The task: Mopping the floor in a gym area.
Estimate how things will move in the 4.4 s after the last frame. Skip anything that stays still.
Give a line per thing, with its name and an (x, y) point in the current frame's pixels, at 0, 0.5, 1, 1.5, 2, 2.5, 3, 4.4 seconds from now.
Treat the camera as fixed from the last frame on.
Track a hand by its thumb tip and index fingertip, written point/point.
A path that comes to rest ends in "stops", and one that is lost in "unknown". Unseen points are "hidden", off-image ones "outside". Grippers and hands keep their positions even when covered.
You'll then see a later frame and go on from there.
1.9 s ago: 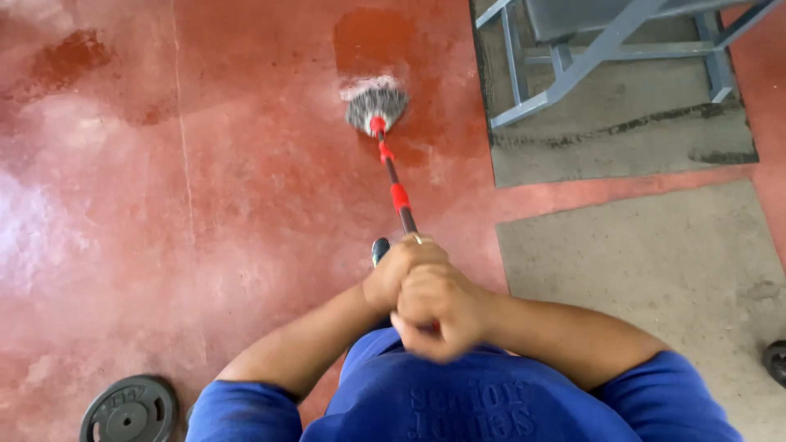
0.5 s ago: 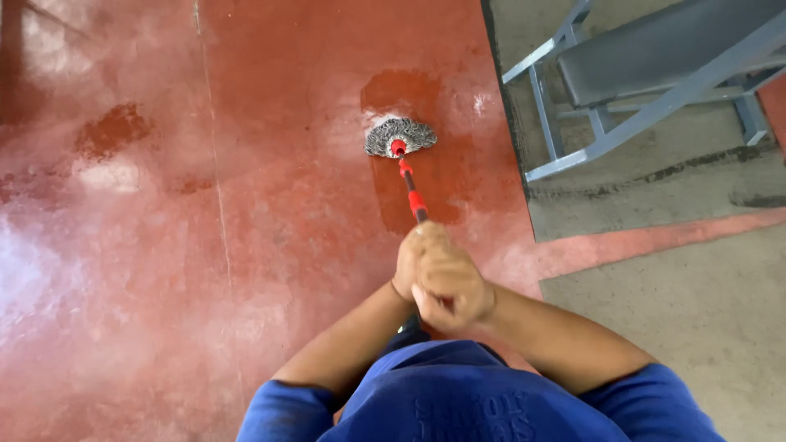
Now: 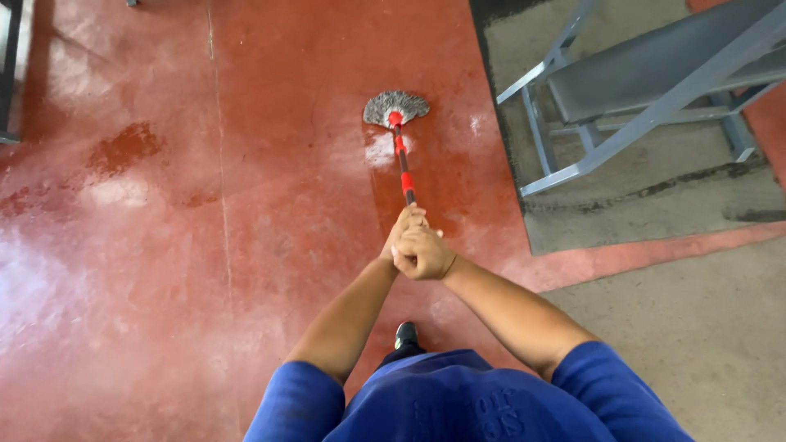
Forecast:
string mop with red and grey handle: (407, 182) (479, 250) (544, 327) (492, 260) (450, 172) (461, 196) (458, 177) (474, 210)
left hand: (420, 216)/(426, 218) (513, 277)/(519, 279) (583, 375)/(584, 370) (547, 335)/(542, 326) (472, 218)/(467, 232) (497, 239)/(484, 260) (473, 222)/(472, 237) (500, 253)/(492, 270)
right hand: (393, 252)/(414, 257) (494, 322)/(519, 339) (588, 435)/outside (533, 378)/(555, 396) (460, 233)/(472, 255) (469, 265)/(476, 289) (456, 242)/(473, 260) (477, 284)/(493, 302)

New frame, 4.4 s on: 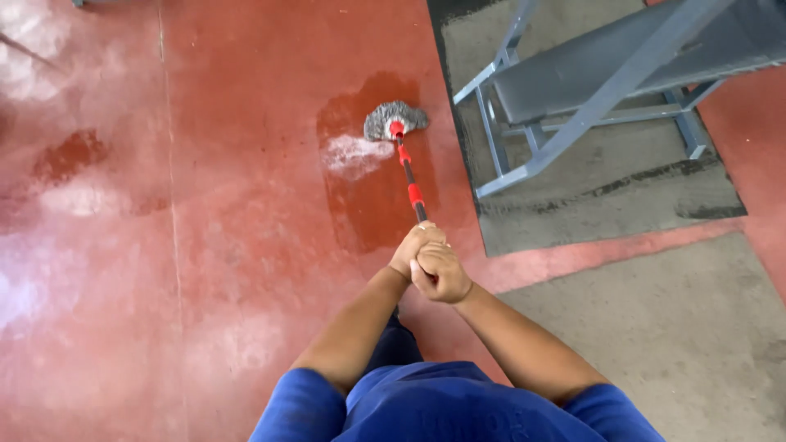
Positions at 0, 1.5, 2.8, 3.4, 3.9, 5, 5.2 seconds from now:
string mop with red and grey handle: (415, 194) (466, 248) (389, 159) (375, 140) (395, 137) (435, 264) (409, 246)
left hand: (446, 238)/(439, 254) (510, 288)/(487, 291) (419, 219)/(414, 223) (408, 201)/(405, 209) (429, 195)/(429, 200) (495, 326)/(493, 326) (460, 309)/(454, 306)
right hand: (413, 261)/(431, 279) (475, 320)/(495, 338) (371, 210)/(385, 235) (368, 196)/(378, 219) (390, 184)/(398, 210) (476, 351)/(480, 362) (441, 332)/(457, 347)

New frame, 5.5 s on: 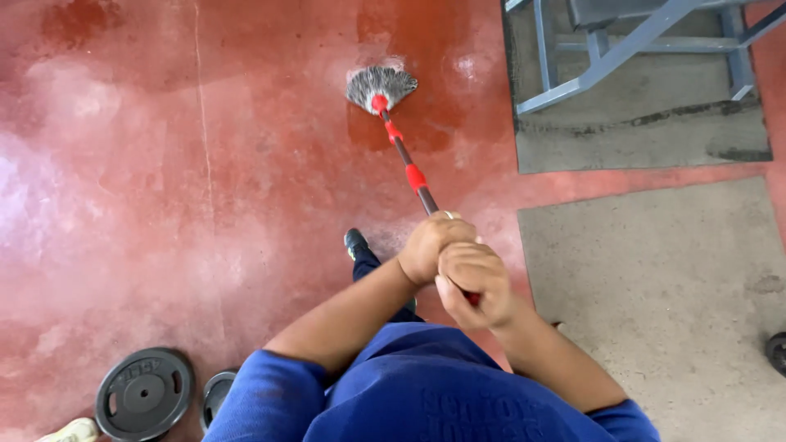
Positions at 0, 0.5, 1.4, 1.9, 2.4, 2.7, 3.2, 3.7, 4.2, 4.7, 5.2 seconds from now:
string mop with red and grey handle: (415, 177) (393, 128) (389, 110) (379, 136) (380, 165) (376, 152) (354, 130) (360, 160) (363, 156) (342, 197) (309, 98)
left hand: (478, 246)/(474, 250) (432, 195)/(429, 204) (443, 181)/(425, 183) (441, 198)/(428, 204) (463, 206)/(452, 211) (436, 206)/(426, 219) (403, 191)/(395, 195) (414, 209)/(418, 212) (415, 208)/(407, 218) (398, 253)/(386, 271) (349, 176)/(349, 183)
right hand: (438, 269)/(457, 296) (394, 213)/(404, 234) (405, 187)/(406, 203) (396, 211)/(414, 238) (428, 223)/(427, 260) (406, 229)/(404, 244) (356, 205)/(378, 230) (367, 237)/(396, 265) (383, 235)/(396, 255) (346, 334)/(369, 338) (283, 177)/(308, 201)

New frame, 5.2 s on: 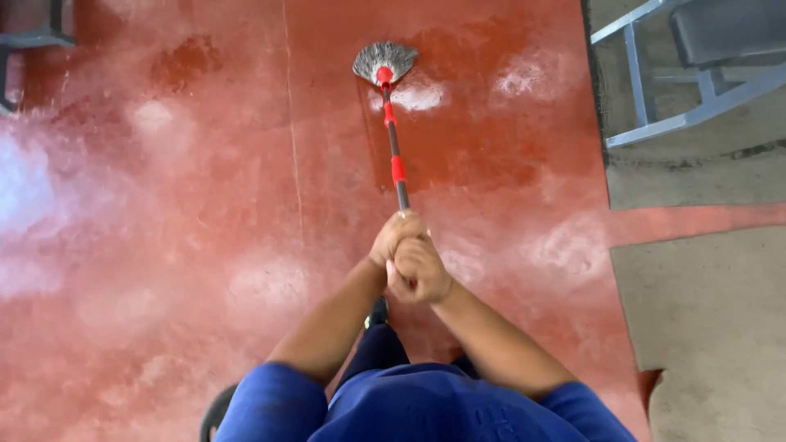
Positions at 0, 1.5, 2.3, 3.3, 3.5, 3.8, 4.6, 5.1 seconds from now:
string mop with red and grey handle: (398, 169) (376, 223) (378, 181) (314, 151) (371, 144) (360, 170) (388, 213) (385, 235)
left hand: (428, 234)/(427, 240) (450, 298)/(433, 306) (404, 265)/(401, 270) (337, 235)/(335, 243) (386, 215)/(378, 222) (383, 257)/(364, 260) (435, 305)/(420, 302) (422, 313)/(416, 312)
right hand: (389, 264)/(409, 283) (396, 364)/(416, 377) (346, 285)/(374, 310) (252, 228)/(263, 237) (309, 207)/(319, 229) (313, 251)/(320, 286) (363, 315)/(380, 349) (363, 347)/(374, 367)

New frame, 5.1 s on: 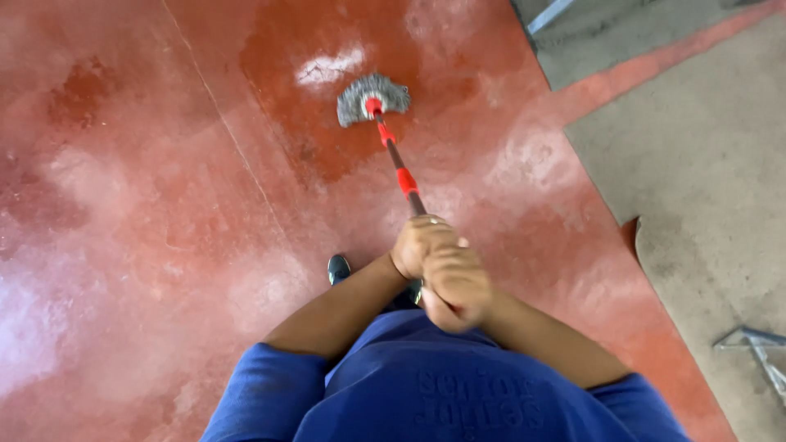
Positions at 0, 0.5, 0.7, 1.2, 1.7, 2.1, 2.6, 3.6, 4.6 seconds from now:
string mop with red and grey handle: (407, 182) (388, 187) (382, 190) (341, 136) (309, 196) (268, 136) (289, 167) (305, 167) (286, 129)
left hand: (460, 244)/(454, 245) (453, 261)/(448, 256) (450, 241)/(441, 244) (393, 184)/(385, 199) (382, 236)/(379, 247) (309, 178)/(324, 178) (374, 206)/(366, 220) (380, 232)/(377, 224) (339, 167)/(333, 175)
right hand: (428, 286)/(445, 300) (428, 297)/(443, 313) (422, 299)/(440, 308) (356, 213)/(376, 231) (341, 319)/(363, 322) (273, 213)/(298, 227) (339, 264)/(357, 268) (337, 264)/(363, 271) (305, 195)/(330, 208)

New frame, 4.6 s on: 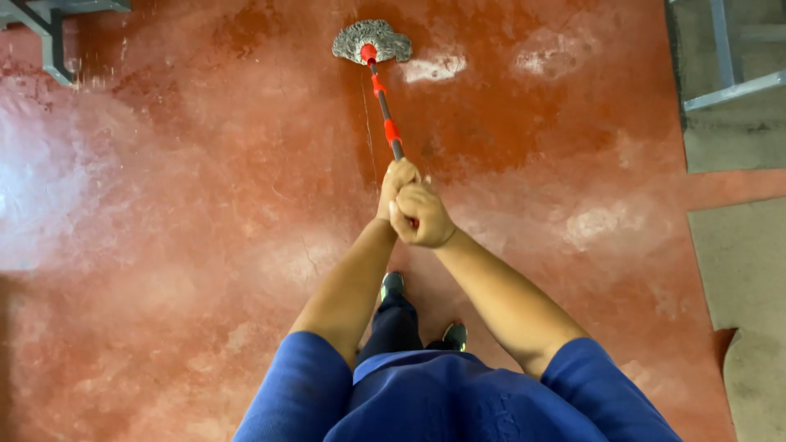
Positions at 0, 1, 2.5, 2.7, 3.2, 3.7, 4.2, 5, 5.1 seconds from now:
string mop with red and grey handle: (392, 131) (396, 162) (460, 194) (409, 171) (482, 125) (402, 154) (353, 179) (453, 165) (477, 149)
left hand: (427, 180)/(418, 186) (458, 246)/(454, 250) (443, 213)/(454, 213) (391, 249)/(386, 251) (464, 176)/(458, 183) (377, 225)/(374, 222) (325, 253)/(312, 244) (396, 225)/(385, 220) (403, 189)/(415, 198)
right hand: (393, 204)/(410, 222) (388, 250)/(405, 269) (365, 218)/(369, 247) (297, 215)/(302, 254) (400, 137)/(399, 165) (287, 173)/(289, 208) (232, 220)/(221, 240) (336, 176)/(327, 204) (380, 155)/(377, 184)

